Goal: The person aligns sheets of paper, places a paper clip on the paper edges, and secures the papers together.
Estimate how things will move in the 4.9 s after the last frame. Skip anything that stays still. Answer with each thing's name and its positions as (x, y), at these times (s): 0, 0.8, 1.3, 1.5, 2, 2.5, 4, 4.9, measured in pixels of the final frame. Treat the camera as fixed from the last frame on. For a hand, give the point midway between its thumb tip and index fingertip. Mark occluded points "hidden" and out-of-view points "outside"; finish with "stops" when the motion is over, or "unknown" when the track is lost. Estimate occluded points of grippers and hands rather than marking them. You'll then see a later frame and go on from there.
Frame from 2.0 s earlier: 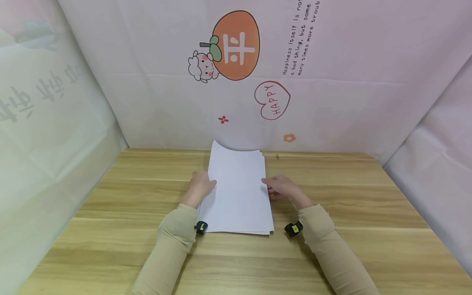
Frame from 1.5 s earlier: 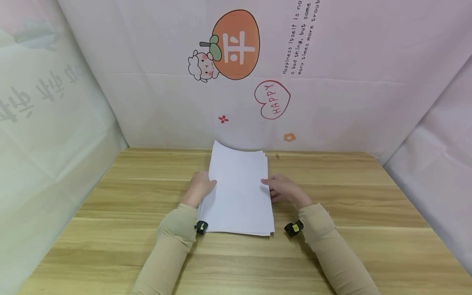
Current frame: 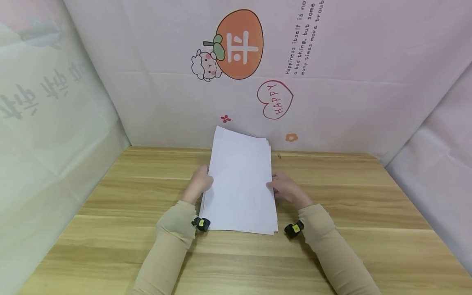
stack of white paper sheets: (240, 182) (243, 172) (243, 166) (243, 164) (244, 159) (245, 156) stops
left hand: (213, 173) (217, 166) (220, 161) (220, 160) (221, 160) (223, 156) stops
right hand: (272, 180) (276, 168) (278, 164) (277, 162) (276, 158) (278, 155) (279, 152) (275, 158)

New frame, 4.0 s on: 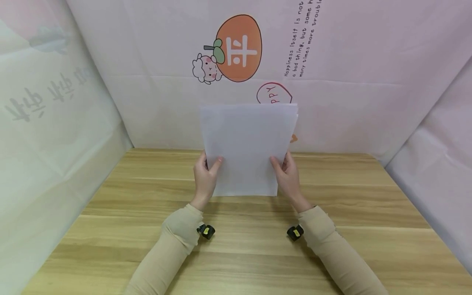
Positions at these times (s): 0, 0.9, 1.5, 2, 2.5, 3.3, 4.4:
left hand: (224, 154) (224, 157) (226, 167) (226, 167) (227, 166) (225, 173) (224, 180)
right hand: (278, 152) (274, 158) (272, 169) (272, 169) (272, 168) (272, 178) (273, 181)

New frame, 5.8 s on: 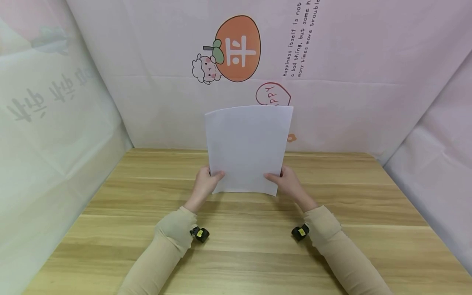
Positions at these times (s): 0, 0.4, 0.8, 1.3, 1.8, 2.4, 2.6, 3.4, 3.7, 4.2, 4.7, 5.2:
left hand: (227, 170) (227, 165) (224, 160) (225, 158) (224, 155) (222, 150) (222, 150) (221, 150) (218, 152) (218, 149) (219, 148) (217, 145)
right hand: (271, 172) (271, 166) (272, 162) (272, 161) (275, 157) (279, 150) (279, 150) (280, 148) (281, 146) (282, 145) (283, 145) (285, 139)

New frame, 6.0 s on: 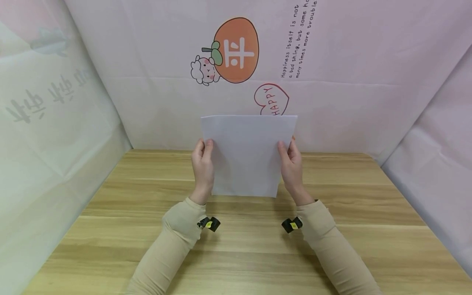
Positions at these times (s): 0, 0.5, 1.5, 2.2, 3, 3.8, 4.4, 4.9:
left hand: (215, 145) (213, 140) (214, 136) (213, 134) (212, 132) (214, 122) stops
right hand: (285, 136) (285, 134) (287, 131) (287, 128) (285, 125) (287, 115) stops

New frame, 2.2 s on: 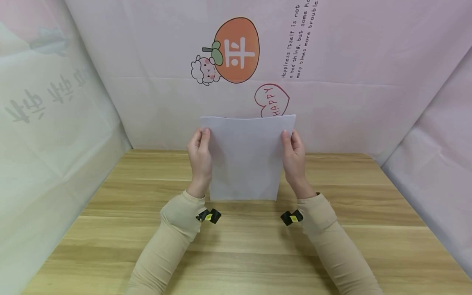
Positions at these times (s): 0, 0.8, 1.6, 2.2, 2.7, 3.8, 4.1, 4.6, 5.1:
left hand: (213, 134) (212, 132) (214, 122) (216, 122) (217, 120) (215, 123) (215, 121) (210, 120) (208, 119)
right hand: (288, 128) (286, 125) (288, 116) (287, 117) stops

